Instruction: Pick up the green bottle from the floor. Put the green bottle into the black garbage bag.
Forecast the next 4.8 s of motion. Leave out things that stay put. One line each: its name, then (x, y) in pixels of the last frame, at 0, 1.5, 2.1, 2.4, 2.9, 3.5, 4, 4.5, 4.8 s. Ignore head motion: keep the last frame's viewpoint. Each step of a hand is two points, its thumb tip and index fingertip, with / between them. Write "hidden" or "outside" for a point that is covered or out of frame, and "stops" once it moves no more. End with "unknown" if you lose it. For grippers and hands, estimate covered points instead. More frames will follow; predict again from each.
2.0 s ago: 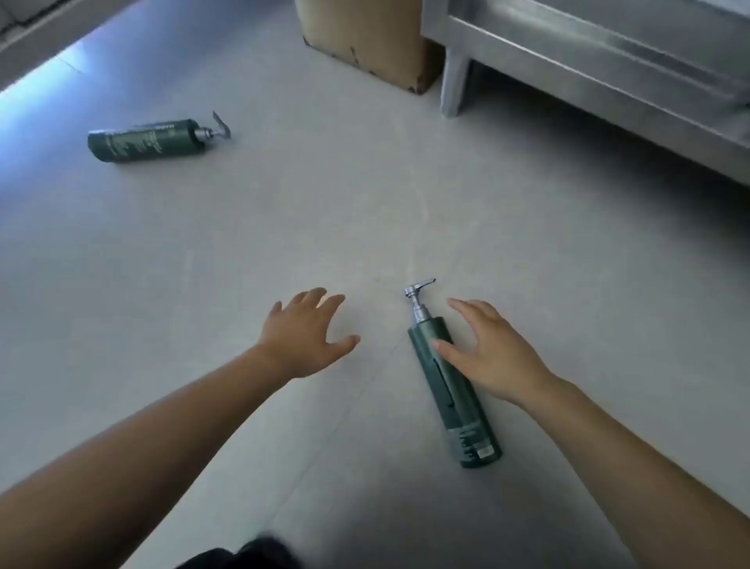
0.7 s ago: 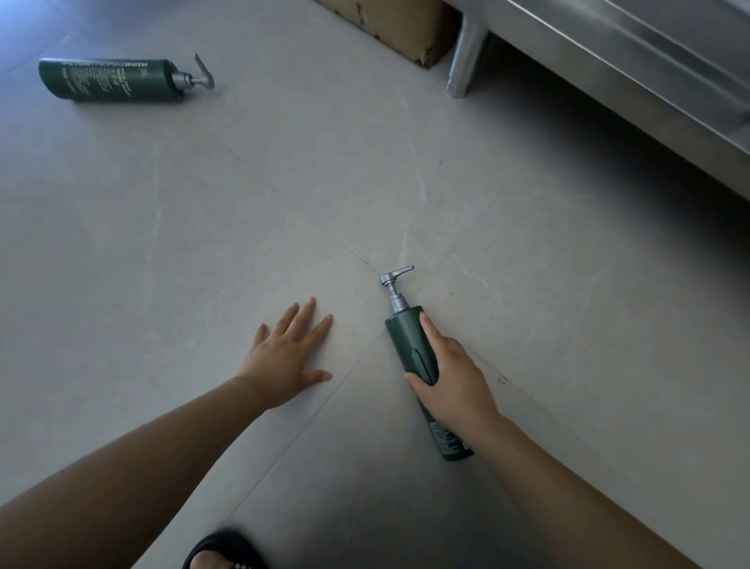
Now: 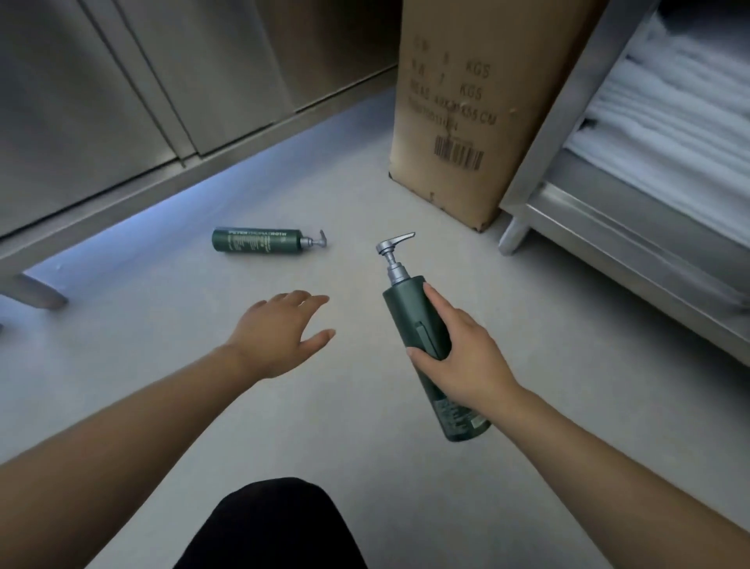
green pump bottle: (432, 354) (312, 188) (343, 223) (338, 235) (317, 219) hidden hidden hidden hidden
green pump bottle: (260, 241) (260, 241) (257, 249) (260, 270) (220, 262) hidden hidden hidden hidden
left hand: (332, 329)/(327, 293) (266, 217)/(255, 198) (286, 250)/(286, 228) (279, 270)/(274, 242) (231, 244)/(211, 216) unknown
right hand: (408, 345)/(430, 275) (299, 194)/(299, 153) (336, 225)/(351, 187) (330, 238)/(343, 199) (304, 226)/(316, 182) unknown

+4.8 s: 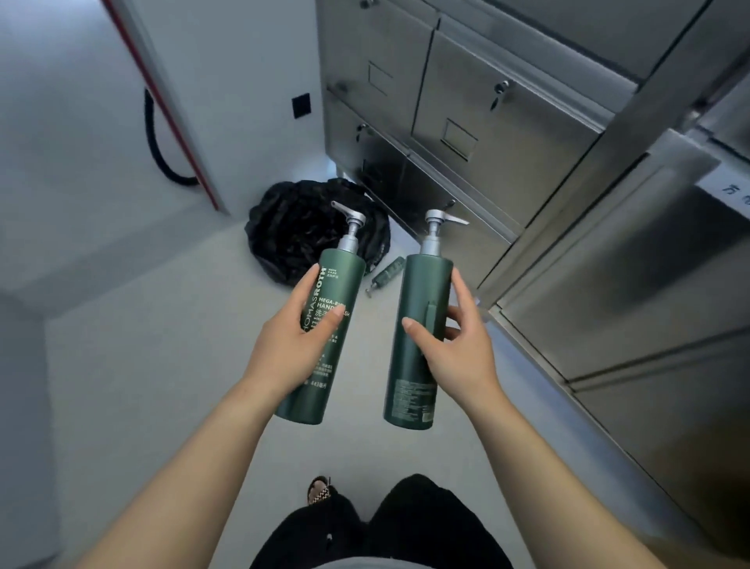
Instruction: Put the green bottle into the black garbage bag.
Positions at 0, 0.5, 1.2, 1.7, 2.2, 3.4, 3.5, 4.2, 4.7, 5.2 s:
green pump bottle: (418, 339) (382, 214) (330, 121) (355, 132) (335, 173) (343, 248) (343, 245) (337, 249) (331, 242) (322, 236)
green pump bottle: (321, 334) (291, 226) (261, 110) (288, 115) (285, 158) (314, 240) stops
left hand: (341, 308)/(316, 260) (306, 191)/(284, 160) (271, 78)/(263, 53) (302, 86)/(296, 68) (296, 138)/(300, 124) (320, 237)/(322, 222) (317, 234)/(320, 220) (326, 216)/(329, 209) (322, 200)/(320, 184) (310, 193)/(310, 190)
right hand: (405, 322)/(451, 265) (369, 195)/(400, 152) (319, 100)/(348, 71) (345, 109)/(373, 93) (328, 150)/(355, 144) (339, 239)/(355, 232) (338, 236)/(356, 230) (334, 239)/(352, 233) (328, 232)/(346, 225) (318, 227)/(338, 224)

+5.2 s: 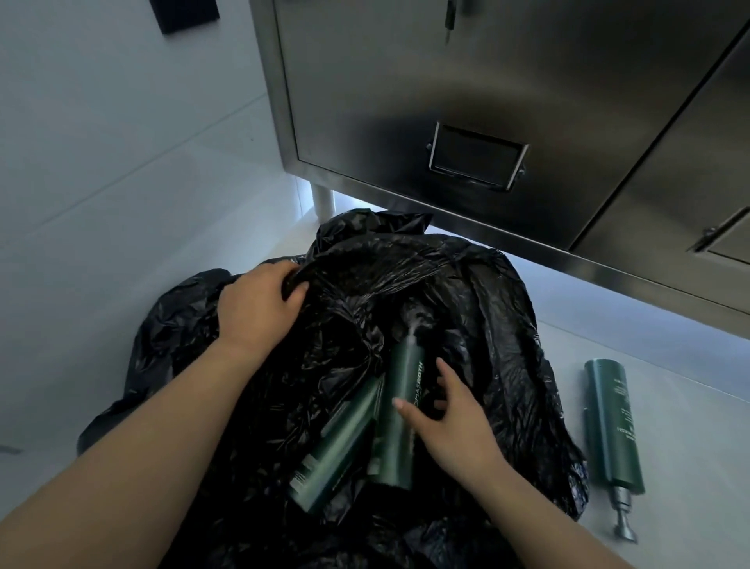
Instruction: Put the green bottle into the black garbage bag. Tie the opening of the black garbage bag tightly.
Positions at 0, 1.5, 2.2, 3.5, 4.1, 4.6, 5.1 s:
green pump bottle: (398, 411) (455, 455) (455, 455) (455, 455) (455, 455) (455, 455) hidden
green pump bottle: (613, 428) (557, 361) (424, 403) (335, 397) (325, 394) stops
black garbage bag: (346, 405) (349, 434) (349, 434) (349, 434) (349, 434) (353, 444) (385, 387)
left hand: (306, 281)/(299, 272) (469, 424)/(458, 368) (432, 438)/(417, 371) (380, 426)/(361, 378) (404, 484)/(393, 443) (406, 470)/(397, 436) (583, 316)/(555, 299)
right hand: (393, 398)/(436, 348) (591, 423)/(608, 368) (510, 431)/(502, 353) (499, 453)/(495, 405) (477, 507)/(465, 452) (509, 515)/(507, 502) (592, 315)/(597, 317)

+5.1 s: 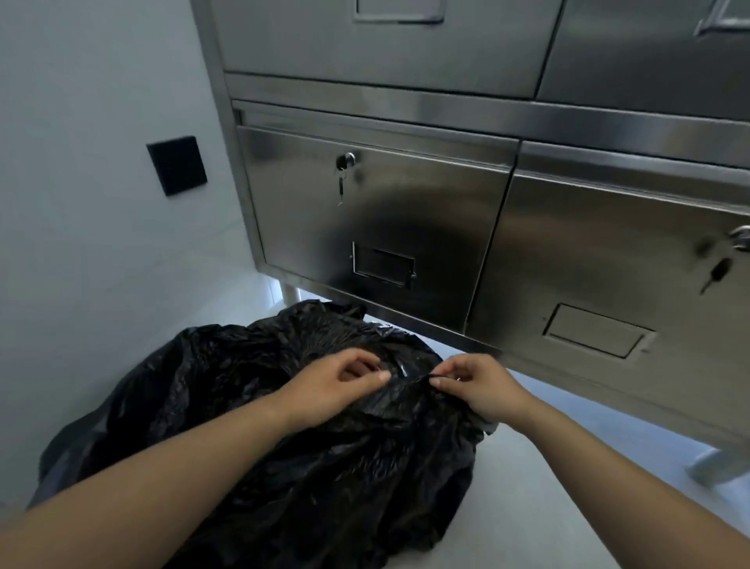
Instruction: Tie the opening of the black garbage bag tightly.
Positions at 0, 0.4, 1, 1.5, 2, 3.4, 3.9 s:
black garbage bag: (281, 440) (268, 446) (263, 451) (261, 449) (276, 448) (389, 450) (367, 434)
left hand: (390, 379)/(387, 368) (359, 407)/(360, 400) (327, 414)/(330, 411) (325, 401)/(327, 396) (312, 389)/(312, 361) (512, 355)/(493, 362) (480, 351)/(466, 360)
right hand: (429, 382)/(430, 383) (390, 405)/(387, 382) (357, 402)/(353, 404) (333, 395)/(332, 383) (380, 422)/(379, 418) (534, 354)/(531, 360) (514, 361)/(516, 358)

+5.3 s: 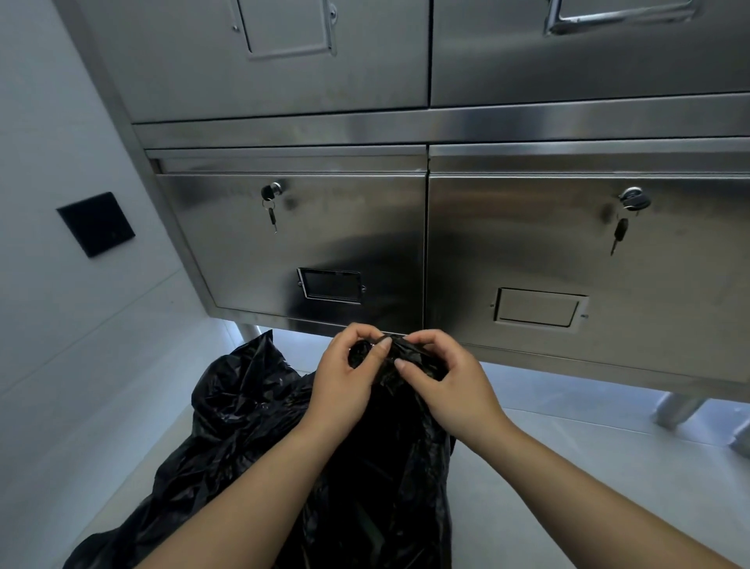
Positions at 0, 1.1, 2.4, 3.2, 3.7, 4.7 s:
left hand: (386, 339)/(386, 342) (383, 343)/(382, 350) (369, 331)/(373, 332) (371, 337)/(377, 341) (348, 351)/(367, 318) (393, 361)/(397, 339)
right hand: (393, 360)/(399, 341) (411, 353)/(406, 324) (380, 365)/(376, 352) (386, 357)/(377, 340) (401, 351)/(396, 340) (413, 341)/(411, 324)

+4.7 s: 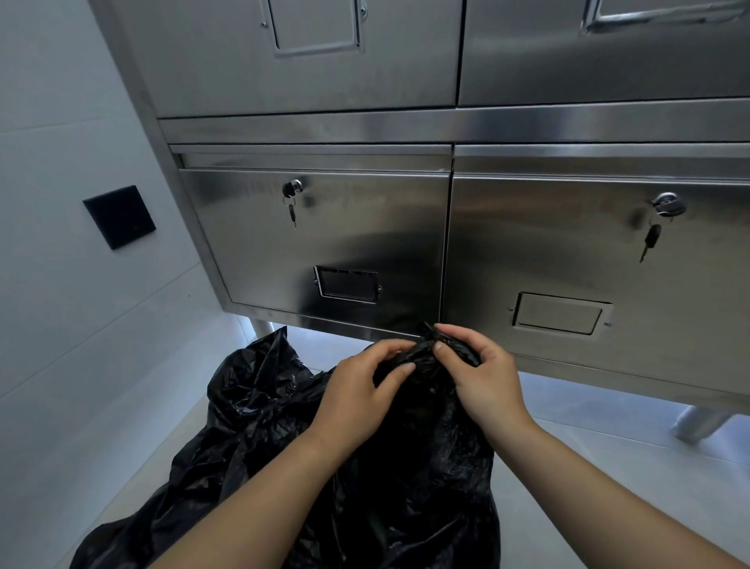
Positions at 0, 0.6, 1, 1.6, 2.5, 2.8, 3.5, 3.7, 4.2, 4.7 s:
left hand: (414, 363)/(419, 341) (437, 371)/(430, 373) (440, 374)/(447, 361) (416, 340)/(423, 331) (423, 360)/(412, 339) (417, 345)/(426, 339) (412, 355)/(409, 365) (428, 375)/(419, 365) (403, 354)/(408, 345) (407, 367)/(413, 346)
right hand: (434, 343)/(433, 326) (446, 344)/(446, 324) (457, 336)/(459, 318) (465, 325)/(466, 310) (430, 342)/(419, 338) (422, 354)/(413, 341) (440, 338)/(436, 347) (438, 345)/(442, 342) (405, 393)/(408, 353) (413, 380)/(410, 364)

